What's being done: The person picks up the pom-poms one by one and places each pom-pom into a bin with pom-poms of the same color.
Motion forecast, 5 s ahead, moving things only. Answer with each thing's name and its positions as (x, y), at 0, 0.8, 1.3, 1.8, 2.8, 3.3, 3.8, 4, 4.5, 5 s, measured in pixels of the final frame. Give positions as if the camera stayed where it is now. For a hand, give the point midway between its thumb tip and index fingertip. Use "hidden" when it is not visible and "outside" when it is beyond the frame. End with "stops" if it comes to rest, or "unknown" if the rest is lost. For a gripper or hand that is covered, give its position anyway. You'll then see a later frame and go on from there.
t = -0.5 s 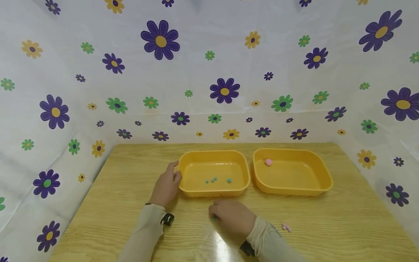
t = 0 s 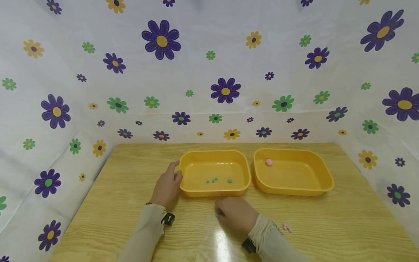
right hand: (219, 214) (224, 210) (225, 210) (225, 210) (232, 193) (233, 189) (238, 183) (239, 181) stops

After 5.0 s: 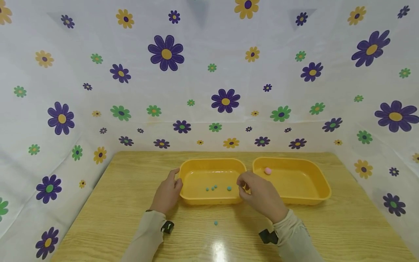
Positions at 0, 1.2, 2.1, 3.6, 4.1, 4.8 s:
right hand: (240, 186) (229, 159) (221, 176) (233, 177) (233, 188) (226, 199)

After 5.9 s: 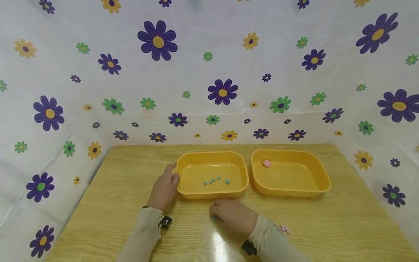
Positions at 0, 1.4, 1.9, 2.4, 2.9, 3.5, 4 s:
right hand: (216, 215) (218, 220) (221, 201) (238, 180) stops

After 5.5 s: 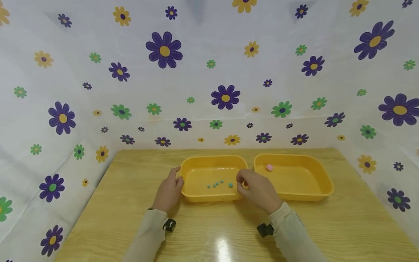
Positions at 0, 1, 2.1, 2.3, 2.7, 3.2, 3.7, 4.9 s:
yellow plastic bin: (215, 178) (215, 178) (215, 178) (215, 178) (215, 178) (215, 178) (215, 178) (189, 173)
left hand: (183, 170) (183, 169) (183, 170) (184, 170) (183, 170) (184, 170) (183, 169) (157, 166)
right hand: (239, 181) (220, 171) (221, 178) (224, 174) (244, 166) (258, 178) (261, 185) (263, 189)

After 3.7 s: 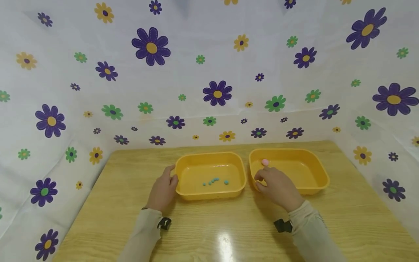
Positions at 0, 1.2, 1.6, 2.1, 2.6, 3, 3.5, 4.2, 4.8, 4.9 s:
yellow plastic bin: (210, 175) (184, 171) stops
yellow plastic bin: (289, 172) (288, 171) (287, 172) (273, 175) (264, 178) stops
left hand: (178, 168) (152, 165) (164, 163) (222, 189) (232, 193) (231, 190) stops
right hand: (256, 181) (258, 185) (256, 185) (244, 190) (241, 194) (270, 204) (281, 219) unknown

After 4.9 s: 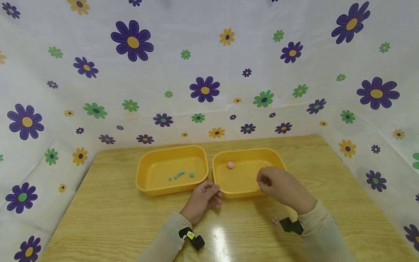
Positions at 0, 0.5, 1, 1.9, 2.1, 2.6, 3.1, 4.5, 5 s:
right hand: (259, 182) (261, 174) (262, 174) (261, 175) (260, 175) (259, 173) (256, 162) (243, 168) (250, 155)

